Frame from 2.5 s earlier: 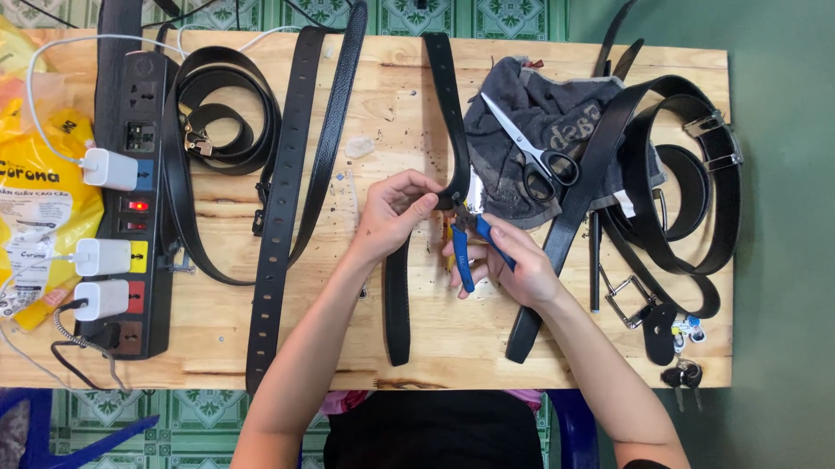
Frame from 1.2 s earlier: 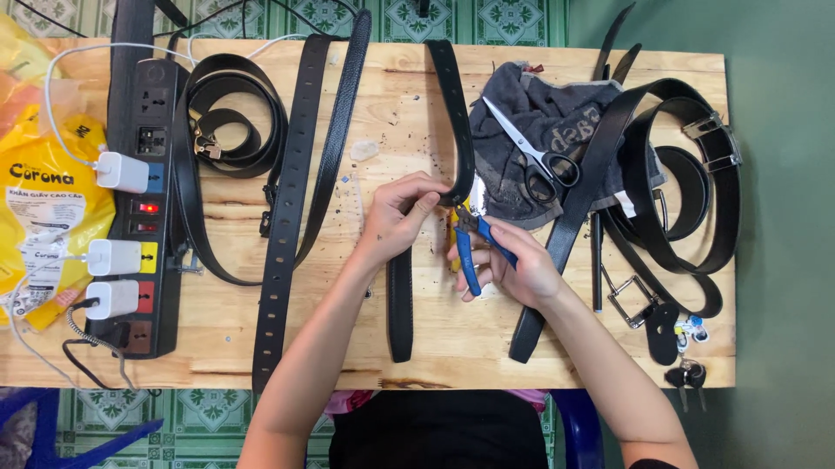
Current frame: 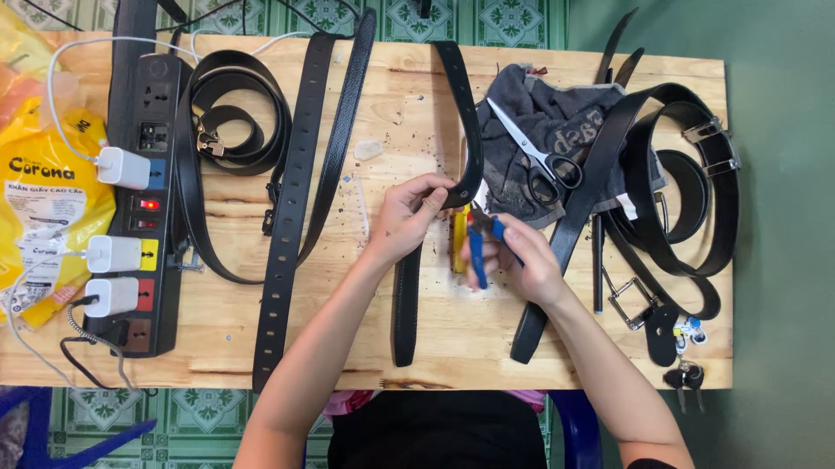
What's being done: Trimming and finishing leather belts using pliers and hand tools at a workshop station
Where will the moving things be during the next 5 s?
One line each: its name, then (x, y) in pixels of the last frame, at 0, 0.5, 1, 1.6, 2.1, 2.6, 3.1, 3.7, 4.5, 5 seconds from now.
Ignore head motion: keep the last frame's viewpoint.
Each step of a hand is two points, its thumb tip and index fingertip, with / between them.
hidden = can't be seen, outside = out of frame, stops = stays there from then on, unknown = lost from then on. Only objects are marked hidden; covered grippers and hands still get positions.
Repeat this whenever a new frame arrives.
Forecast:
blue-handled cutting pliers: (481, 233) (479, 227) (489, 235) (483, 230) (486, 238) (487, 233) (484, 231) (484, 233) (483, 231) (471, 257)
right hand: (506, 233)/(470, 224) (504, 226)/(467, 219) (514, 232)/(480, 221) (506, 228)/(472, 225) (506, 234)/(475, 227) (511, 231)/(473, 225) (508, 231)/(471, 225) (506, 231)/(475, 230) (502, 232)/(474, 218) (495, 246)/(471, 225)

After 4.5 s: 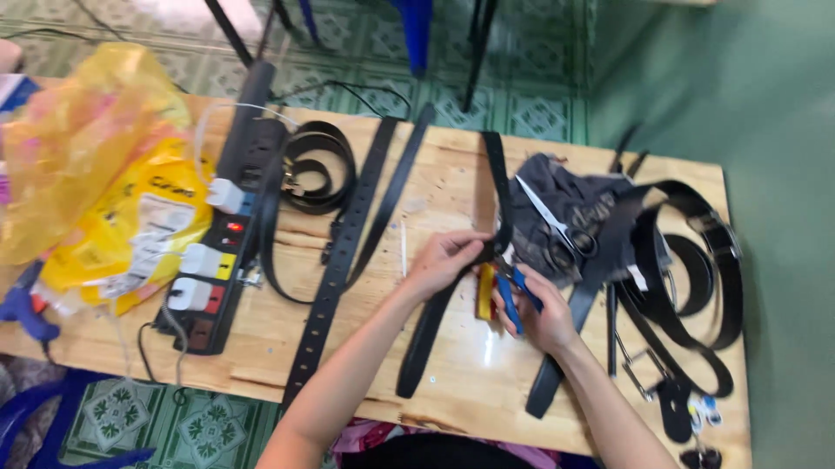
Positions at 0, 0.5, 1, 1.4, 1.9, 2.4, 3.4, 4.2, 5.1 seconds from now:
black leather belt strap: (489, 250) (486, 243) (478, 246) (473, 247) (463, 255) (463, 251) (481, 251) (492, 254) (473, 243)
blue-handled cutting pliers: (509, 280) (498, 296) (529, 258) (525, 263) (541, 270) (506, 283) (527, 275) (521, 269) (493, 263)
left hand: (480, 241)/(490, 236) (474, 238)/(486, 236) (481, 245)/(485, 233) (480, 235)/(481, 238) (470, 233)/(474, 241) (501, 271)/(479, 230) (487, 253)/(503, 242) (497, 263)/(504, 241) (473, 249)/(479, 220)
right hand: (525, 282)/(502, 267) (520, 288)/(500, 269) (547, 265)/(533, 254) (531, 269)/(528, 249) (565, 271)/(539, 247) (509, 291)/(497, 275) (517, 282)/(529, 252) (515, 278)/(516, 259) (491, 300)/(485, 250)

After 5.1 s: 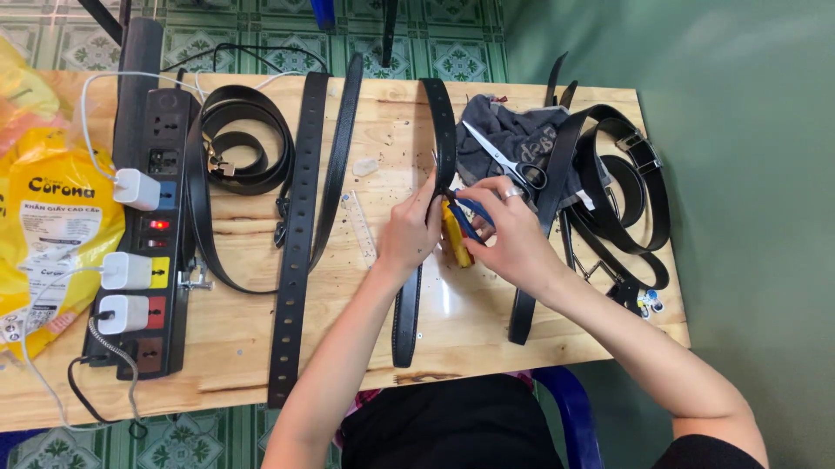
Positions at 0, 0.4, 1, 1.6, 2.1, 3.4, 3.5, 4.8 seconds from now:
blue-handled cutting pliers: (465, 208) (456, 203) (454, 198) (457, 193) (454, 187) (461, 196) (466, 194) (499, 199)
left hand: (439, 199)/(441, 168) (437, 195)/(439, 165) (429, 196)/(431, 164) (427, 193)/(424, 159) (433, 194)/(428, 160) (431, 194)/(432, 164) (434, 194)/(434, 165) (450, 191)/(445, 185)
right hand: (468, 245)/(456, 197) (466, 227)/(468, 224) (450, 214)/(461, 202) (454, 237)/(465, 175) (459, 209)/(476, 199) (459, 207)/(467, 188) (461, 197)/(461, 198) (498, 210)/(504, 175)

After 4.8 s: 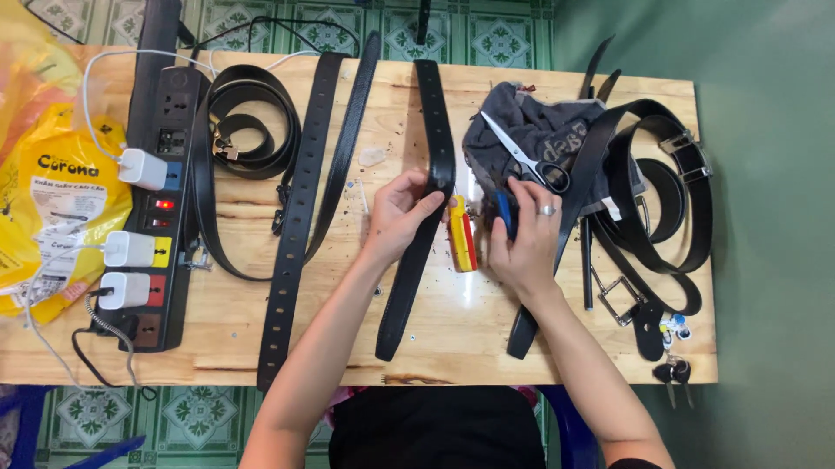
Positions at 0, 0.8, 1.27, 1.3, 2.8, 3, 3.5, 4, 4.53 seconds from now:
black leather belt strap: (436, 198) (511, 221) (513, 152) (511, 146) (511, 128) (508, 126) (506, 125) (493, 112) (489, 109)
blue-handled cutting pliers: (501, 206) (553, 234) (636, 177) (611, 186) (579, 212) (589, 210) (553, 209) (562, 141) (557, 157)
left hand: (446, 193)/(442, 187) (516, 235)/(502, 226) (523, 164)/(503, 156) (522, 161)/(500, 152) (510, 147)/(504, 141) (508, 144)/(502, 138) (505, 142)/(498, 137) (495, 130)/(489, 123) (494, 127)/(486, 125)
right hand: (498, 217)/(509, 180) (553, 264)/(543, 202) (649, 220)/(608, 139) (637, 221)/(588, 145) (610, 169)/(555, 228) (627, 200)/(539, 226) (564, 204)/(493, 210) (594, 126)/(553, 110) (594, 161)/(532, 121)

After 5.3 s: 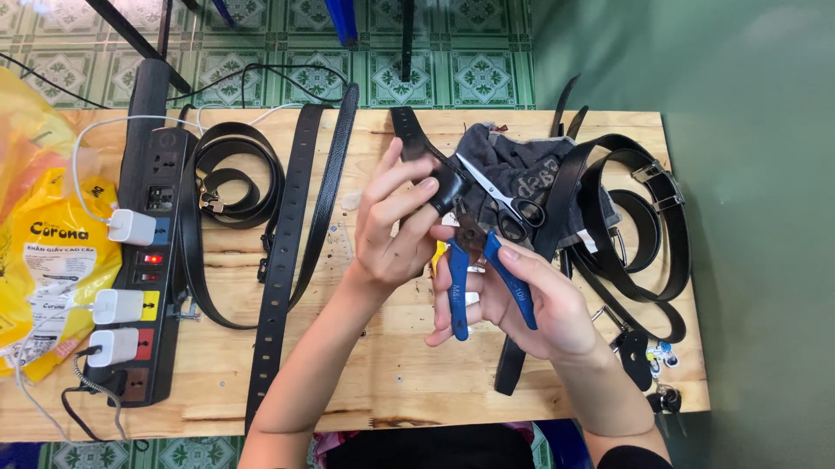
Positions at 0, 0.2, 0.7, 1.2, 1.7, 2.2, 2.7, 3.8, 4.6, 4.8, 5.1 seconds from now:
black leather belt strap: (446, 186) (449, 187) (450, 188) (451, 190) (457, 191) (457, 191) (460, 194) (465, 194) (461, 199) stops
left hand: (452, 226)/(446, 200) (453, 225)/(448, 201) (464, 217)/(452, 205) (450, 211)/(451, 203) (442, 209)/(454, 206) (440, 204)/(449, 204) (435, 198)/(454, 197) (442, 204)/(457, 201) (430, 208)/(453, 203) (420, 202)/(451, 204) (424, 204)/(454, 206)
right hand: (501, 263)/(437, 230) (501, 262)/(439, 230) (495, 248)/(444, 229) (498, 250)/(444, 231) (496, 254)/(446, 226) (496, 237)/(447, 229) (497, 247)/(448, 229) (495, 237)/(454, 219) (494, 244)/(451, 234) (491, 243)/(447, 245) (491, 243)/(448, 247)

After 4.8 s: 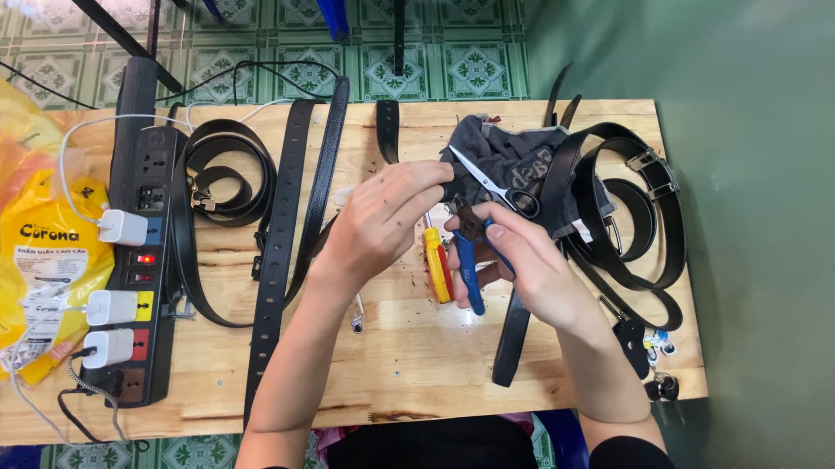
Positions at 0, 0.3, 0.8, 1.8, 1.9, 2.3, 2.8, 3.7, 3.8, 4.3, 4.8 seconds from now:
black leather belt strap: (454, 186) (455, 191) (445, 199) (445, 203) (444, 201) (453, 190) (446, 202) (437, 195) (439, 196) (445, 197) (450, 193)
blue-handled cutting pliers: (475, 240) (475, 240) (468, 247) (467, 246) (466, 246) (471, 239) (469, 245) (459, 246) (459, 247) (464, 247) (466, 245)
left hand: (416, 188)/(447, 190) (420, 190)/(450, 192) (416, 191)/(438, 199) (430, 197)/(438, 202) (430, 194)/(438, 201) (425, 189)/(448, 194) (429, 192)/(439, 199) (426, 200)/(428, 209) (428, 201)/(429, 210) (426, 194)/(435, 212) (432, 194)/(436, 202)
right hand: (488, 228)/(444, 232) (488, 229)/(445, 234) (480, 237)/(437, 242) (482, 233)/(438, 241) (482, 234)/(439, 241) (487, 228)/(445, 234) (485, 230)/(446, 252) (482, 240)/(433, 244) (477, 241)/(432, 244) (484, 239)/(440, 249) (484, 238)/(437, 236)

